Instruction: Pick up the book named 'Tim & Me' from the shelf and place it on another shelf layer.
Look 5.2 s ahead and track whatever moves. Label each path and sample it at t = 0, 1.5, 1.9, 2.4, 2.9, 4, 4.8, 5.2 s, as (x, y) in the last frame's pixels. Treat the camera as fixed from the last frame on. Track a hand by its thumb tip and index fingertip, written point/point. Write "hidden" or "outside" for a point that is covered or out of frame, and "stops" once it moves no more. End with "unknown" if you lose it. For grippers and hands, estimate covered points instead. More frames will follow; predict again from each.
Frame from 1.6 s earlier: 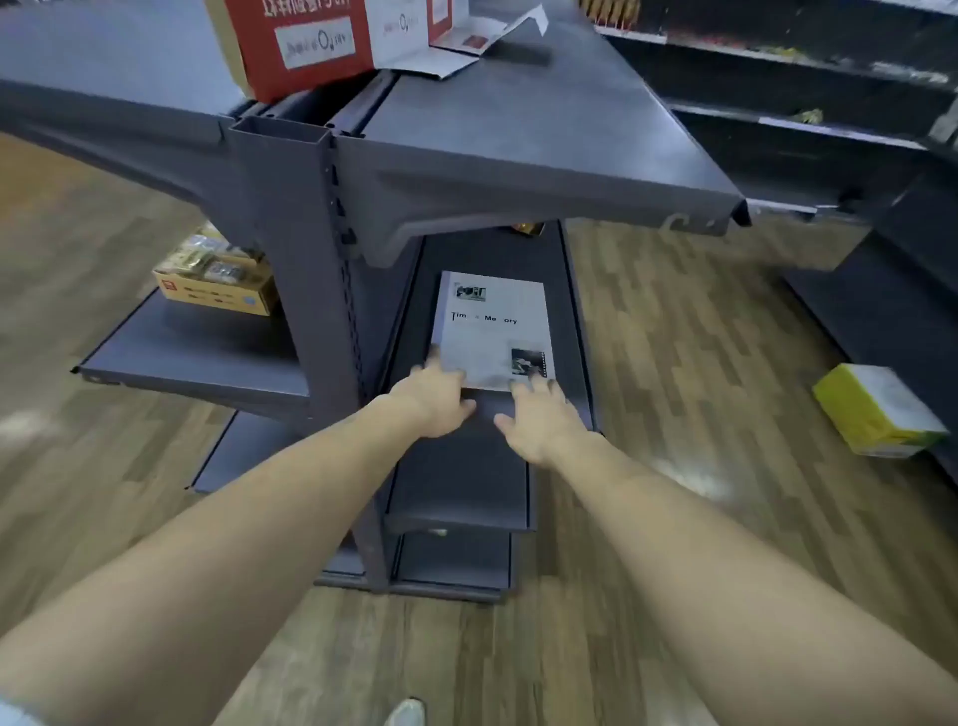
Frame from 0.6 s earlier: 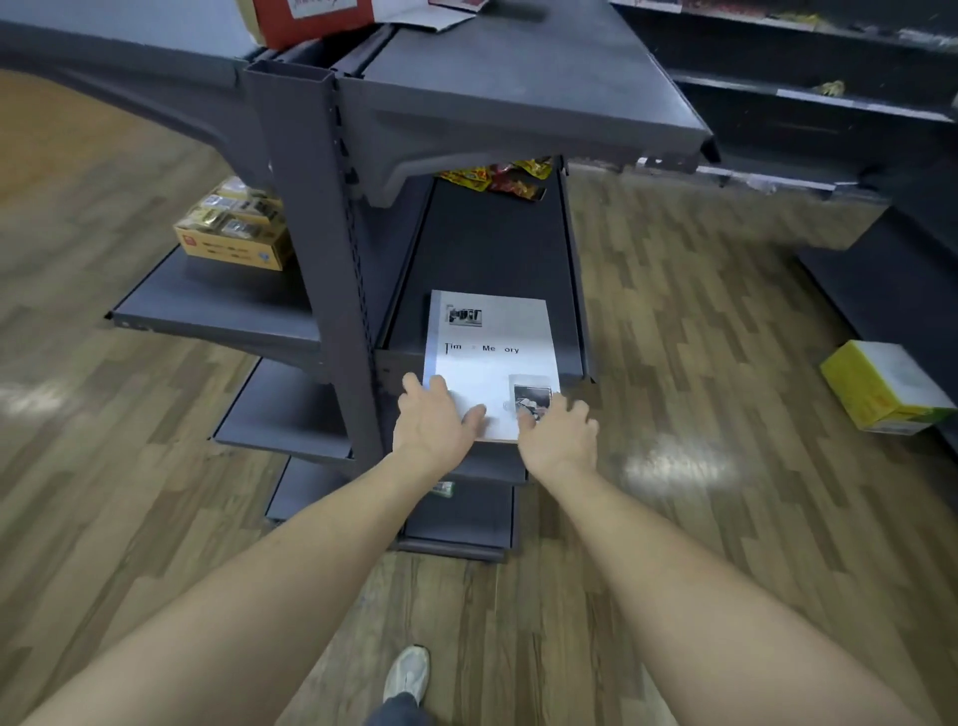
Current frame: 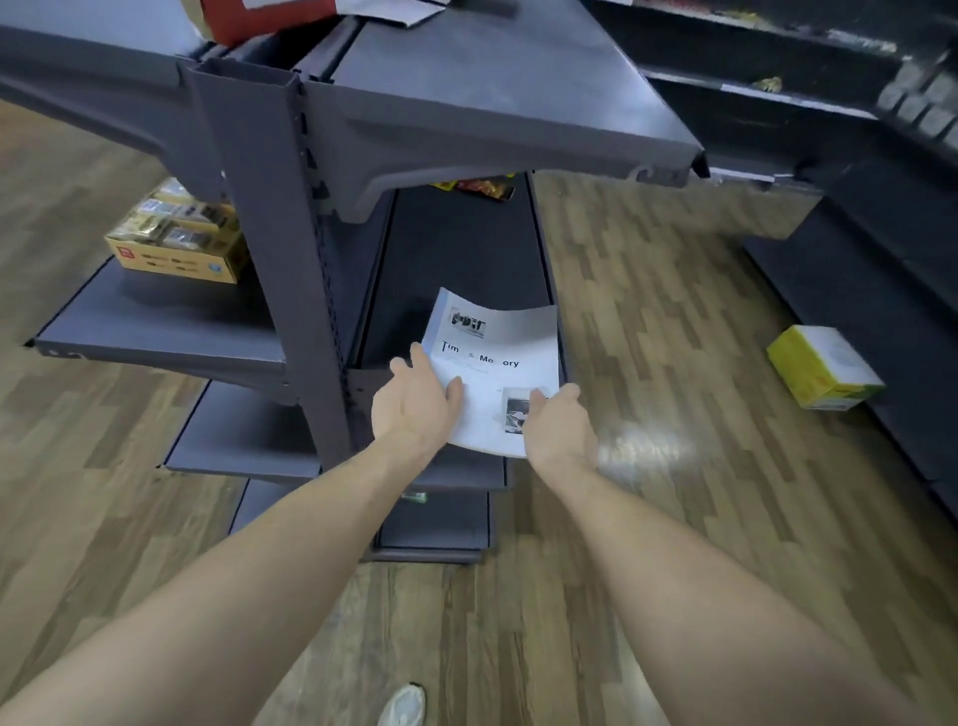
white 'Time & Memory' notebook: (493, 371) outside outside outside outside outside outside outside
left hand: (451, 375)/(411, 349) outside outside outside outside outside outside outside
right hand: (546, 388)/(558, 406) outside outside outside outside outside outside outside

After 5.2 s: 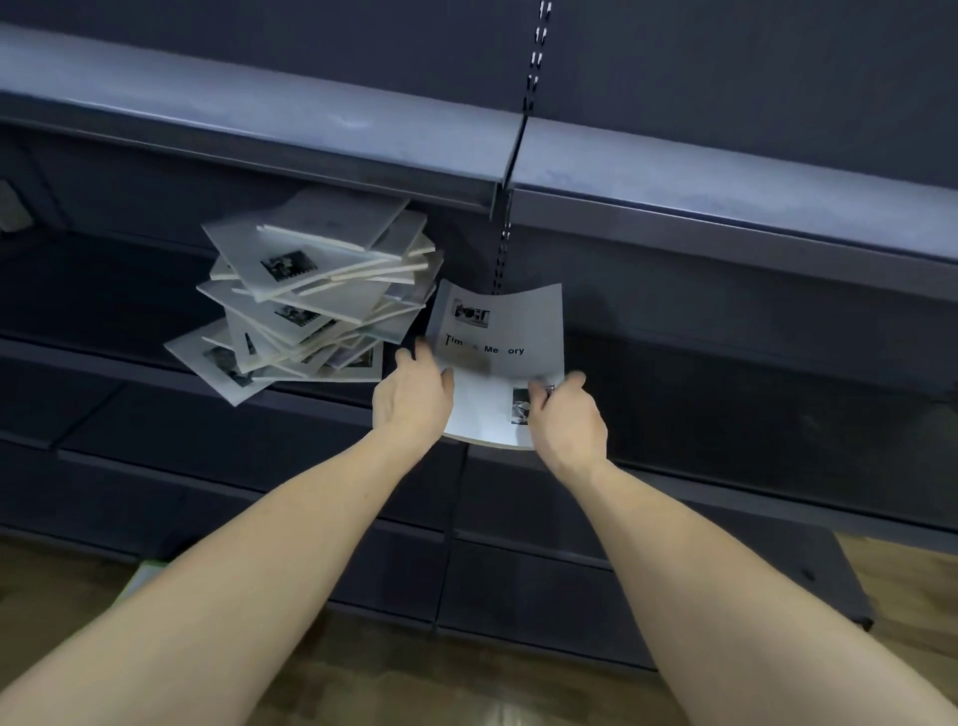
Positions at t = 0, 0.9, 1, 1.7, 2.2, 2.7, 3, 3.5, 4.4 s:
white 'Time & Memory' notebook: (497, 364) (388, 292) (375, 280) (349, 252) (371, 256) (485, 292) (562, 346) (726, 457) (792, 455)
left hand: (442, 365)/(417, 346) (306, 298)/(285, 286) (285, 280)/(266, 271) (230, 226)/(240, 237) (248, 237)/(265, 239) (329, 262)/(336, 242) (425, 317)/(432, 297) (592, 426)/(593, 391) (703, 434)/(702, 407)
right hand: (542, 380)/(561, 394) (432, 299)/(456, 314) (410, 285)/(437, 302) (381, 247)/(405, 274) (394, 249)/(409, 255) (511, 305)/(522, 313) (612, 374)/(606, 374) (829, 514)/(805, 505) (893, 477)/(879, 478)

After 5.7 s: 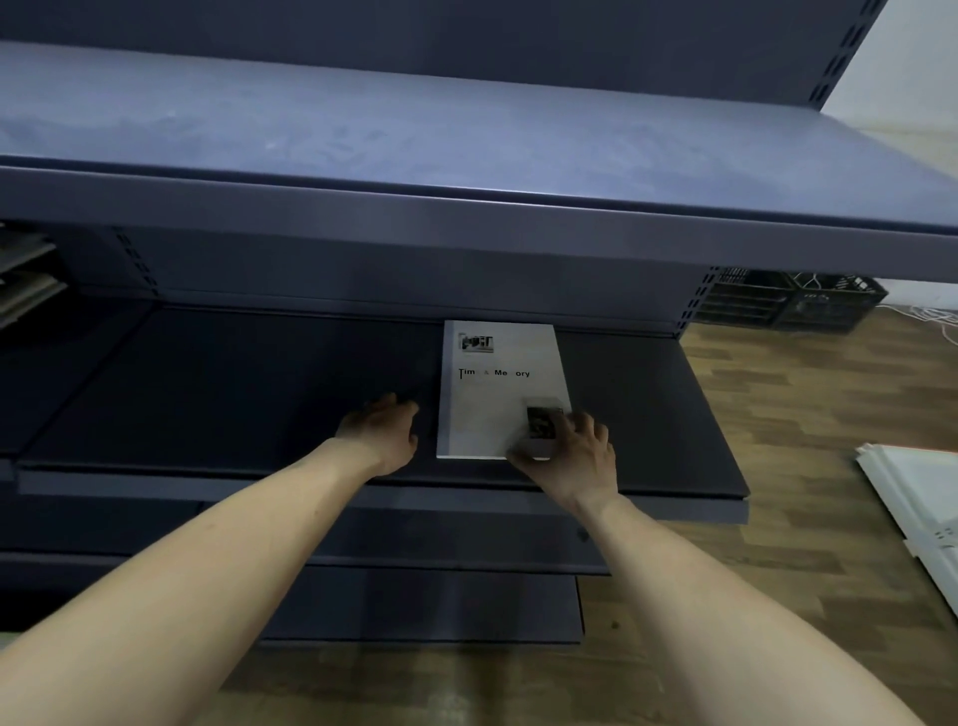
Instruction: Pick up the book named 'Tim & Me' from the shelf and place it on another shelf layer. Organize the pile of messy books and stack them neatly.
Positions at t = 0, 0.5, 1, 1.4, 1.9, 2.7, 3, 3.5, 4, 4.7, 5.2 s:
left hand: (417, 431)/(414, 406) (415, 420)/(413, 395) (386, 426)/(384, 392) (235, 439)/(239, 403) outside outside outside outside outside outside outside
right hand: (510, 450)/(550, 417) (509, 454)/(547, 427) (485, 431)/(512, 405) (322, 433)/(351, 391) (11, 459)/(61, 402) outside outside outside outside outside outside

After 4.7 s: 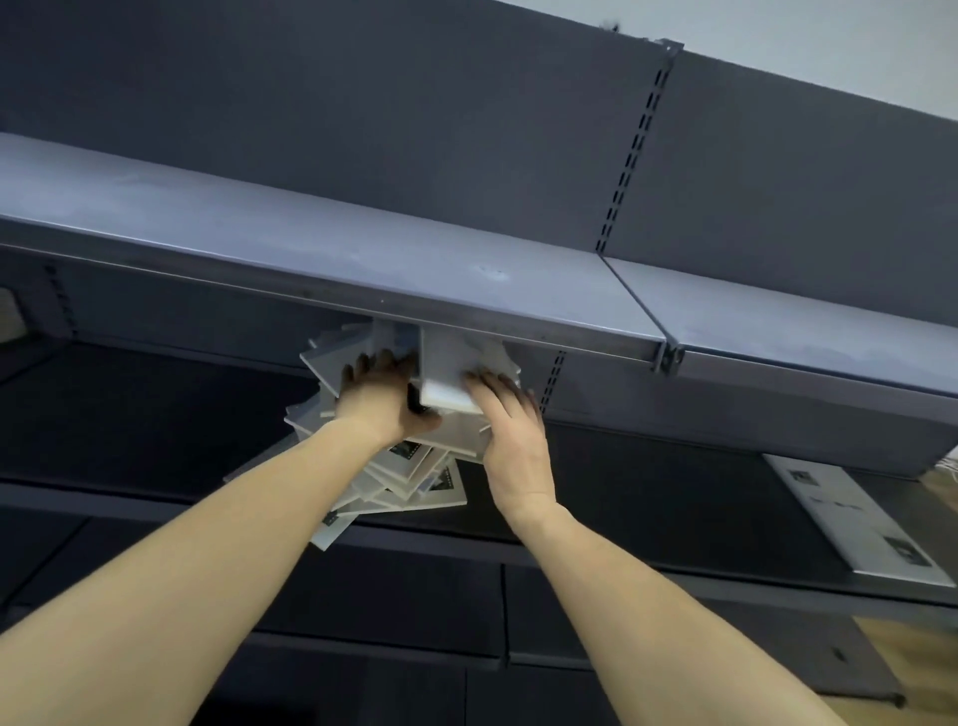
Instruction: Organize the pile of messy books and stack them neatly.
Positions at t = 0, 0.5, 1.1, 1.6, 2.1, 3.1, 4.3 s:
small blue 'One Day' notebooks: (464, 368) (479, 374) (498, 382) (459, 379) (496, 377) (496, 378) (433, 384)
left hand: (439, 416)/(416, 362) (433, 428)/(416, 383) (439, 431)/(399, 372) (417, 428)/(383, 382) (465, 415)/(443, 385) (444, 414)/(447, 369) (360, 408)/(386, 374)
right hand: (499, 435)/(467, 377) (488, 398)/(499, 376) (463, 406)/(562, 416) (480, 409)/(506, 403) (507, 413)/(533, 397) (537, 406)/(537, 381) (466, 402)/(472, 407)

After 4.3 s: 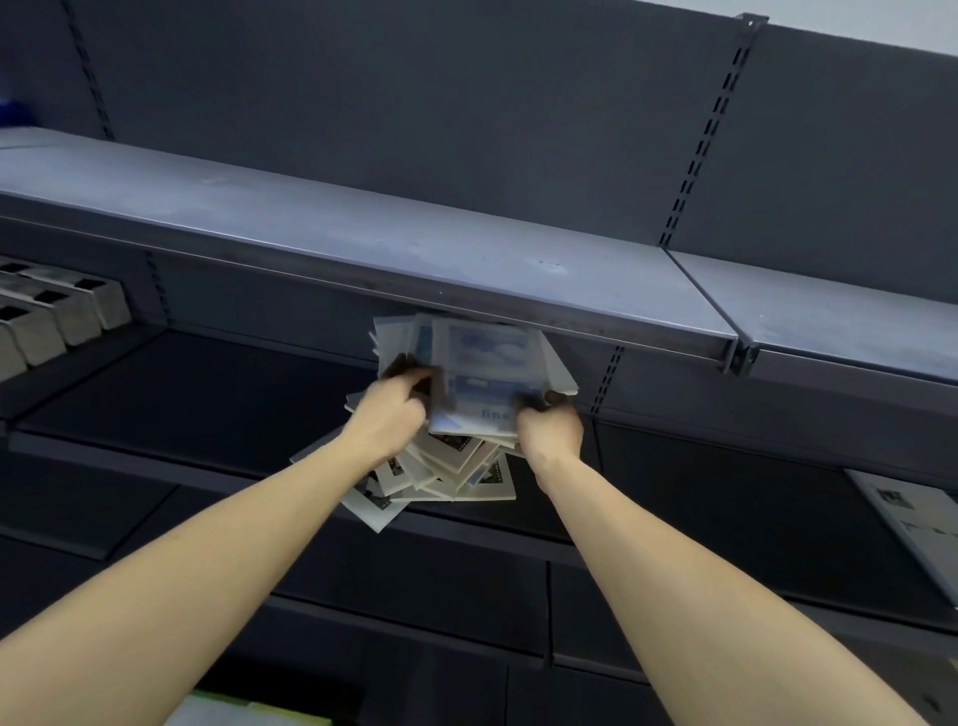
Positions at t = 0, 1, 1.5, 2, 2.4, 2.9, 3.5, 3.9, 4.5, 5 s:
small blue 'One Day' notebooks: (486, 377) (557, 447) (575, 472) (622, 489) (703, 539) (760, 538) (768, 509) (754, 498) stops
left hand: (416, 397)/(441, 365) (500, 444)/(495, 427) (537, 479)/(517, 454) (613, 471)/(602, 447) (705, 524)/(681, 520) (764, 544)/(741, 524) (834, 526)/(756, 497) (814, 550)/(755, 484) (804, 561)/(749, 495) (777, 552)/(747, 504)
right hand: (519, 395)/(525, 402) (568, 465)/(587, 469) (589, 487)/(611, 489) (661, 498)/(666, 504) (754, 549)/(759, 561) (808, 537)/(812, 558) (802, 519)/(822, 502) (801, 512)/(813, 490) (798, 555)/(814, 505) (806, 558)/(800, 528)

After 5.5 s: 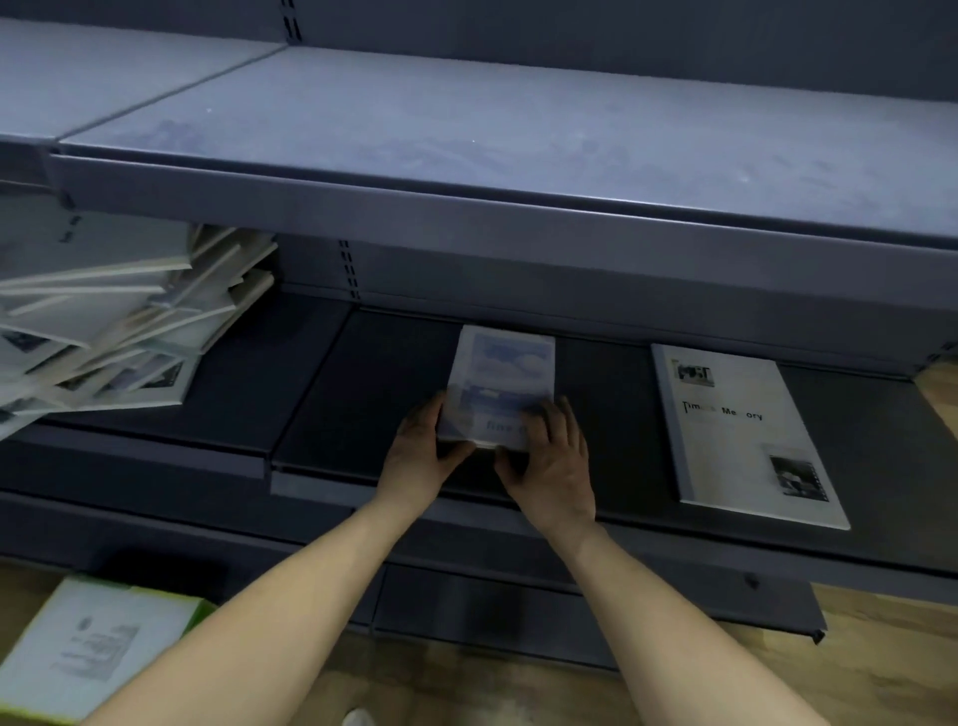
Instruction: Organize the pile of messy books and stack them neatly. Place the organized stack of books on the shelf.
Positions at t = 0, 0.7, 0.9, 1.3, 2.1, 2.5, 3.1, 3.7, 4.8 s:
white 'Time & Memory' notebook bunch: (90, 244) (90, 244) (90, 244) (90, 244) (112, 238) (124, 241) (165, 266) (195, 261) (407, 323)
left hand: (477, 441)/(449, 390) (356, 430)/(336, 382) (228, 430)/(213, 386) outside outside outside outside outside (177, 371)/(196, 323)
right hand: (499, 454)/(527, 410) (368, 442)/(377, 397) (240, 435)/(257, 387) (45, 438)/(73, 388) outside outside (68, 291)/(90, 317) (93, 293)/(108, 277) (378, 409)/(398, 380)

